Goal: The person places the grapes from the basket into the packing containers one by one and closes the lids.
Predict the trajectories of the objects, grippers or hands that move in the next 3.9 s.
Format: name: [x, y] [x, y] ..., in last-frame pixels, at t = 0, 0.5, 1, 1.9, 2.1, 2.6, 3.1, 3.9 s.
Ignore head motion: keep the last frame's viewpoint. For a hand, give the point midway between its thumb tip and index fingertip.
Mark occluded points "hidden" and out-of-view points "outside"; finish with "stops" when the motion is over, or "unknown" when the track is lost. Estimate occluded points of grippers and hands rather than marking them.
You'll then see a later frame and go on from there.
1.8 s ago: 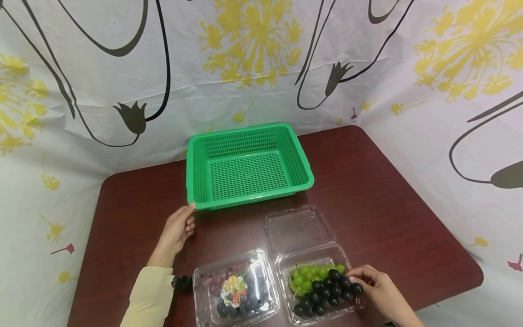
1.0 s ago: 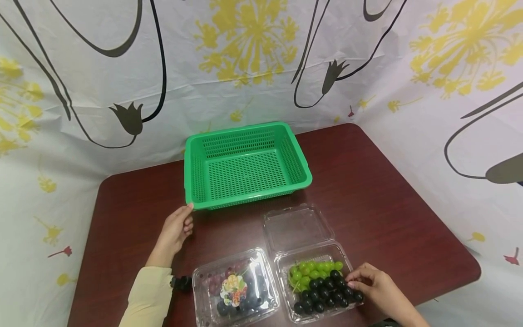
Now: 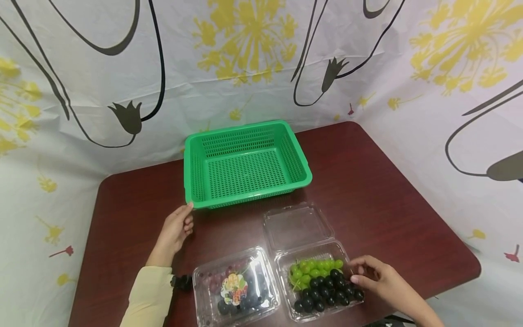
bunch of black grapes: [328, 292] [326, 293] [324, 294] [320, 288] [320, 288] [320, 289] [320, 286] [318, 279]
left hand: [196, 208] [197, 208] [214, 209] [250, 245] [265, 252] [278, 255] [285, 261] [290, 269]
right hand: [353, 274] [329, 300] [325, 296] [322, 291] [322, 290] [323, 290] [325, 283] [322, 277]

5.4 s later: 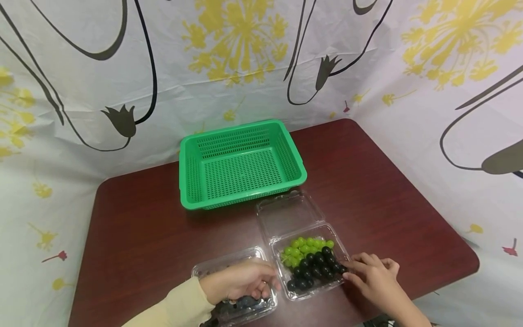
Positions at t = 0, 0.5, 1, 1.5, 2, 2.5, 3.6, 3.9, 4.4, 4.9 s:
right hand: [348, 271] [345, 268] [331, 270] [300, 291] [299, 286] [296, 286] [298, 283] [297, 283] [307, 280] [306, 278]

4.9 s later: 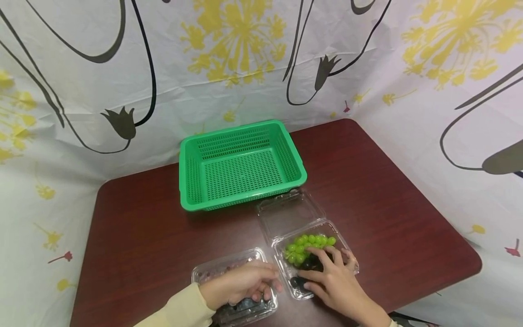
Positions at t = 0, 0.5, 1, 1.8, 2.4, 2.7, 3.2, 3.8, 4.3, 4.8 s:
clear plastic clamshell container without label: [302, 242] [302, 242] [302, 242] [302, 242] [305, 243] [306, 246] [307, 247] [308, 248] stops
bunch of black grapes: [315, 271] [320, 272] [321, 273] [329, 282] stops
left hand: [287, 275] [287, 275] [284, 272] [271, 238] [269, 234] [270, 234] [271, 232] [271, 229] [269, 227] [265, 216]
right hand: [306, 279] [327, 267] [329, 261] [336, 212] [326, 211] [328, 215] [332, 221] [334, 219] [334, 216] [333, 198]

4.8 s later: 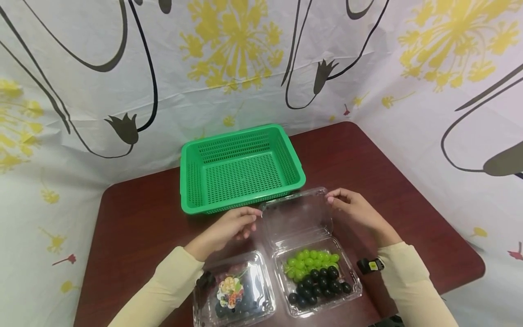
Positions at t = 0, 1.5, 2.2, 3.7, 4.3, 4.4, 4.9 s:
left hand: [264, 218] [276, 234] [288, 291] [273, 295] [280, 296] [284, 296] [290, 301]
right hand: [332, 200] [341, 209] [356, 263] [354, 267] stops

